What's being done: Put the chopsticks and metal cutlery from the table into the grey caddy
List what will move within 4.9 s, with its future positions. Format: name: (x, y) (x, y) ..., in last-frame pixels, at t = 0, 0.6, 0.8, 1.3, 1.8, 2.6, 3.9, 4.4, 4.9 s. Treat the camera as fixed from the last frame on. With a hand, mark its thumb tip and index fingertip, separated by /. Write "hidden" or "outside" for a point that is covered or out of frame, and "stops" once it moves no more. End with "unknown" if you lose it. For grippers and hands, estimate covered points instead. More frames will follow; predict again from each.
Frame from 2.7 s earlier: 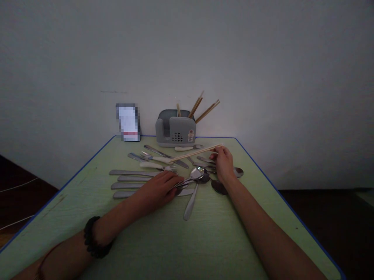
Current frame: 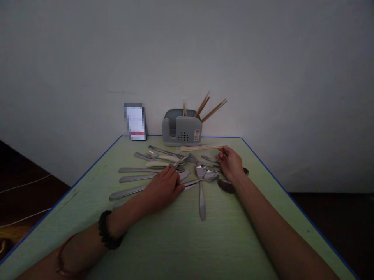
pair of pale wooden chopsticks: (203, 149) (203, 148) (204, 148) (204, 149) (200, 153) (226, 129) (202, 106) stops
metal spoon: (202, 191) (202, 191) (202, 191) (202, 191) (202, 191) (202, 191) (202, 191) (196, 193) (206, 182)
metal spoon: (178, 166) (184, 164) (183, 166) (183, 172) (185, 175) (188, 180) stops
metal table knife: (146, 188) hidden hidden hidden (162, 197) (156, 194) stops
white-handled fork: (162, 156) hidden hidden hidden hidden hidden hidden (168, 156) (170, 160)
left hand: (184, 184)/(178, 185) (177, 171)/(173, 175) (175, 171)/(171, 174) (179, 177)/(181, 164) (180, 174)/(177, 152) (171, 164)/(176, 156) (174, 175)/(175, 158) (171, 170)/(178, 164) (172, 171)/(178, 165)
right hand: (223, 146)/(224, 147) (224, 147)/(225, 147) (224, 147)/(225, 147) (223, 146)/(225, 147) (220, 143)/(221, 146) (235, 119)/(231, 120) (195, 165)/(197, 154) (188, 172)/(189, 159) (199, 164)/(196, 155)

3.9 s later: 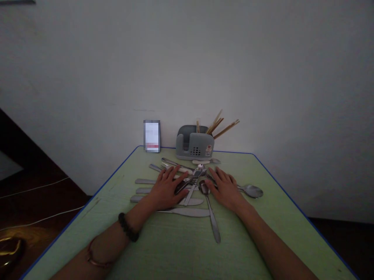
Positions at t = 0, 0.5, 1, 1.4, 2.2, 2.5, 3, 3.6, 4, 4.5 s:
metal spoon: (210, 210) (211, 212) (220, 201) (219, 198) (218, 192) (217, 187) (205, 175) (196, 177) (197, 181) (198, 178)
left hand: (187, 190)/(188, 173) (184, 185)/(190, 179) (185, 186)/(190, 180) (183, 180)/(185, 180) (188, 174)/(187, 174) (187, 175)/(187, 174) (191, 180)/(193, 176) (181, 167)/(181, 165) (185, 171)/(183, 164) (187, 173)/(187, 158)
right hand: (207, 181)/(208, 169) (200, 188)/(201, 175) (211, 180)/(208, 171) (212, 178)/(216, 173) (215, 167)/(215, 171) (224, 161)/(222, 165) (222, 164)/(219, 164) (204, 177)/(200, 180) (195, 183)/(194, 191) (197, 179)/(197, 182)

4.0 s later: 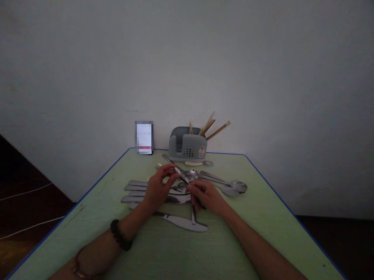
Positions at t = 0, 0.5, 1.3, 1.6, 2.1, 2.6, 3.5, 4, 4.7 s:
metal spoon: (188, 184) (189, 180) (203, 169) (201, 173) (197, 171) (188, 120) (178, 130) (172, 129) (173, 131)
white-handled fork: hidden hidden (167, 170) (167, 170) (167, 170) (167, 170) (167, 170) (167, 170) (177, 175)
left hand: (177, 173)/(175, 166) (179, 175)/(179, 159) (183, 182)/(188, 175) (186, 191)/(191, 177) (178, 175)/(178, 183) (178, 181)/(180, 180) (172, 177)/(173, 178) (172, 178)/(173, 178) (179, 181)/(179, 179)
right hand: (187, 185)/(186, 194) (189, 181)/(190, 184) (203, 168)/(200, 173) (203, 168)/(199, 172) (210, 163)/(210, 168) (191, 116)/(189, 120) (176, 127)/(178, 127) (174, 128)/(173, 124) (191, 178)/(190, 169)

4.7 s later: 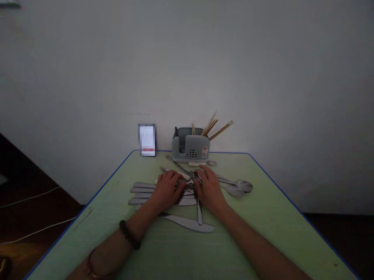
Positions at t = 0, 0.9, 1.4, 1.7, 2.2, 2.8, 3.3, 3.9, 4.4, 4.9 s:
metal spoon: hidden hidden hidden hidden hidden hidden (233, 185) (223, 179) (210, 177) (193, 176)
metal spoon: (199, 204) (199, 204) (194, 212) stops
left hand: (183, 182)/(183, 180) (184, 183)/(183, 173) (185, 185)/(185, 178) (186, 185)/(185, 180) (185, 182)/(186, 178) (179, 180)/(181, 178) (185, 185)/(183, 176) (181, 181)/(177, 177) (186, 182)/(187, 172) (186, 179)/(186, 178)
right hand: (195, 179)/(194, 170) (193, 173)/(195, 170) (195, 173)/(194, 175) (196, 172)/(196, 175) (189, 176)/(188, 180) (197, 171)/(196, 175) (205, 176)/(197, 171) (214, 178)/(218, 175) (204, 179)/(204, 179) (195, 178)/(193, 176)

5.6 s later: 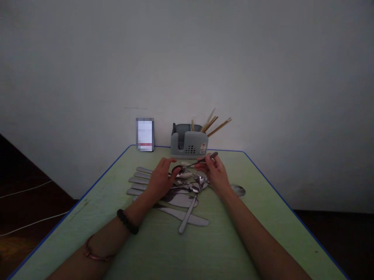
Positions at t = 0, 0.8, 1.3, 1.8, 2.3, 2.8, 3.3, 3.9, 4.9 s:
metal spoon: (196, 163) (179, 113) (175, 121) (172, 127) stops
metal spoon: hidden (221, 186) (221, 186) (221, 186) (216, 185) (212, 184) (208, 183) (217, 182) (203, 168)
metal spoon: (192, 206) (192, 206) (192, 206) (192, 206) (192, 206) (192, 206) (189, 203) (186, 199) (186, 199)
metal table knife: (176, 214) (176, 214) (176, 214) (176, 214) (176, 214) (176, 214) (173, 212) (173, 208) (168, 207)
left hand: (178, 168)/(177, 163) (175, 170)/(178, 166) (177, 173)/(177, 172) (176, 173)/(177, 172) (178, 174)/(177, 175) (190, 187)/(191, 176) (192, 198)/(198, 181) (191, 189)/(196, 178) (182, 175)/(190, 166)
right hand: (206, 156)/(204, 158) (184, 99)/(186, 105) unknown

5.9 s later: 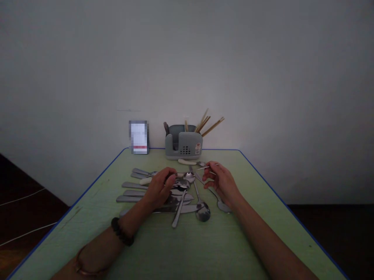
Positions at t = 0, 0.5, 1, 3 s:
left hand: (174, 174)/(177, 176) (174, 175)/(175, 170) (175, 174)/(177, 167) (171, 175)/(171, 172)

